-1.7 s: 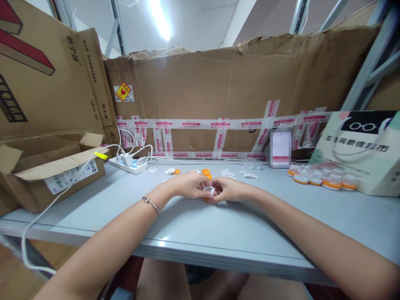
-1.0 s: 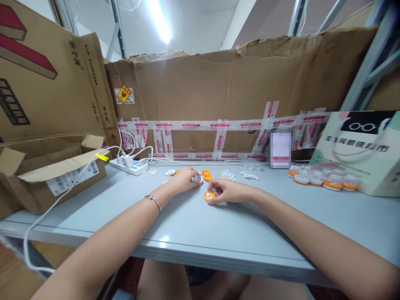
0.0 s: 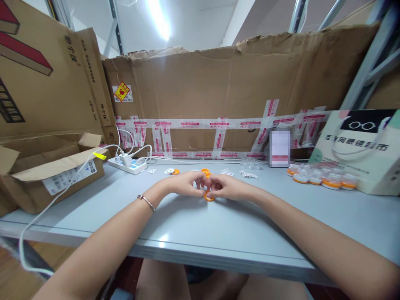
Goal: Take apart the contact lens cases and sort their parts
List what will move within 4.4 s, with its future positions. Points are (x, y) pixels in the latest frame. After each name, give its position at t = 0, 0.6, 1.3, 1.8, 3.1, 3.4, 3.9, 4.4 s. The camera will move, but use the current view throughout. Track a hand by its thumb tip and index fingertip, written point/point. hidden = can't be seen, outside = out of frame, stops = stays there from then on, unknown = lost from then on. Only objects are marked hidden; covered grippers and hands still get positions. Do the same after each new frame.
white plastic disc: (209, 193) (208, 190) (208, 189) (207, 187) hidden hidden hidden (170, 171)
left hand: (206, 194)/(209, 188) (210, 198)/(206, 192) (210, 196)/(203, 195) (210, 196)/(203, 195) (174, 181)/(176, 181) (167, 184)/(168, 180) (176, 176)/(175, 178) (211, 197)/(204, 195)

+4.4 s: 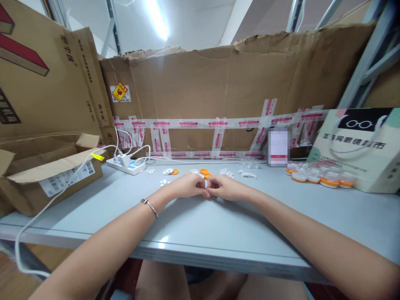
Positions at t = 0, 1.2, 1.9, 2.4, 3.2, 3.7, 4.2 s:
small white gear: hidden (206, 190) (205, 193) (203, 192) (164, 183) hidden hidden
left hand: (209, 197)/(203, 195) (206, 195)/(206, 193) (204, 198)/(209, 200) (205, 199)/(206, 198) (162, 184)/(163, 185) (193, 183)/(196, 184) (203, 190)/(200, 194)
right hand: (208, 193)/(212, 193) (210, 199)/(206, 191) (207, 201)/(208, 198) (207, 202)/(208, 199) (205, 201)/(202, 197) (205, 199)/(205, 199) (205, 198)/(206, 199)

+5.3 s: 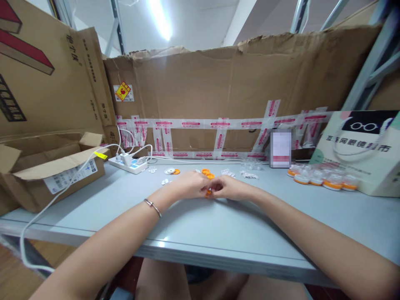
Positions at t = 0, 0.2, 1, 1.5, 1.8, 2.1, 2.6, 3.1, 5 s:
orange lens case base: (208, 194) (206, 193) (206, 193) (207, 193) (207, 193) (207, 193) (191, 169) (173, 169) (172, 170)
small white gear: (208, 189) (200, 181) (147, 179) hidden hidden hidden hidden hidden hidden
left hand: (205, 192)/(204, 192) (195, 183)/(195, 184) (145, 179)/(143, 179) (204, 193)/(205, 191) (206, 197)/(205, 192) (207, 198)/(206, 193) (190, 175)/(189, 169) (174, 171)/(172, 167) (204, 193)/(206, 195)
right hand: (209, 198)/(208, 198) (207, 199)/(206, 196) (207, 199)/(205, 195) (208, 199)/(208, 197) (208, 199)/(208, 196) (209, 199)/(206, 194) (209, 199)/(206, 190) (208, 199)/(207, 192) (294, 169)/(294, 170)

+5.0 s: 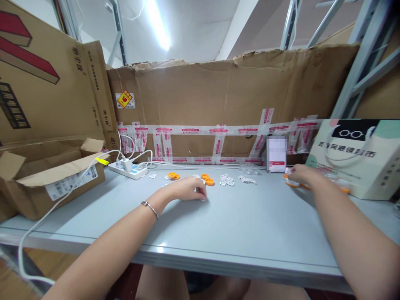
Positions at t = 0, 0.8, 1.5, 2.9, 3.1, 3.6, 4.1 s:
thin white ring: (204, 198) (149, 178) hidden (149, 178) stops
orange and white lens case: (291, 180) (257, 194) (212, 201) stops
clear plastic cup: (290, 172) (256, 184) (211, 192) (210, 192) (211, 192) (211, 188) (247, 163)
left hand: (204, 198)/(206, 200) (145, 180)/(148, 179) (187, 189)/(188, 183) (212, 211)/(211, 201) (211, 209)/(212, 201) (211, 209)/(209, 200) (211, 209)/(205, 198)
right hand: (290, 174)/(289, 175) (254, 194)/(254, 190) (206, 201)/(213, 193) (203, 199)/(209, 196) (207, 200)/(209, 196) (210, 195)/(205, 188) (242, 165)/(245, 160)

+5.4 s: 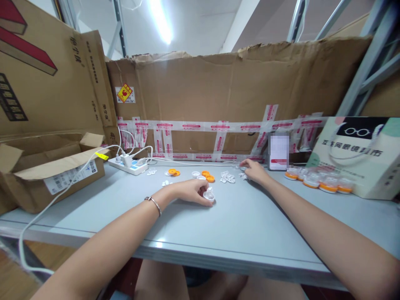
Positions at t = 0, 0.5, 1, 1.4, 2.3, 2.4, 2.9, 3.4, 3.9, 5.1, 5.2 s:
white lens basket holder: (209, 192) (210, 192) (210, 190) (210, 190) (210, 192) (210, 192) (210, 193) (214, 169) (212, 173) (210, 163) (209, 164)
left hand: (212, 206)/(205, 195) (214, 206)/(211, 197) (216, 206)/(214, 198) (214, 206)/(210, 201) (209, 204)/(207, 203) (210, 205)/(207, 202) (211, 206)/(208, 202) (215, 209)/(209, 197) (213, 176)/(215, 172) (212, 168)/(210, 165) (212, 168)/(210, 164)
right hand: (249, 172)/(241, 167) (206, 189)/(212, 190) (206, 195)/(208, 195) (206, 194)/(204, 196) (204, 191)/(206, 195) (204, 192)/(206, 195) (205, 186)/(210, 191) (213, 171)/(216, 178) (209, 176)/(213, 174) (213, 166)/(211, 164) (212, 166)/(210, 165)

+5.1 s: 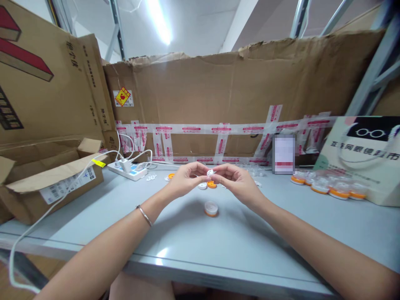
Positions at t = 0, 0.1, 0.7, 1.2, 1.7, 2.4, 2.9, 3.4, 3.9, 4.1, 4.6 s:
white lens basket holder: (210, 173) (210, 174) (211, 175) (214, 181) (215, 183) (217, 174) (216, 176) (205, 170) (210, 174) (215, 178) (213, 178)
left hand: (212, 179)/(211, 174) (212, 179)/(210, 174) (209, 179)/(215, 177) (211, 184)/(212, 182) (211, 184)/(212, 185) (221, 180)/(218, 175) (220, 181)/(216, 177) (207, 173)/(207, 173) (212, 177)/(215, 174) (216, 181)/(219, 177) (213, 180)/(213, 181)
right hand: (213, 177)/(211, 173) (213, 177)/(210, 174) (214, 174)/(213, 178) (213, 179)/(211, 180) (213, 179)/(213, 182) (218, 178)/(222, 177) (217, 180)/(222, 181) (237, 176)/(238, 175) (237, 183)/(239, 182) (227, 177)/(230, 178) (215, 180)/(214, 181)

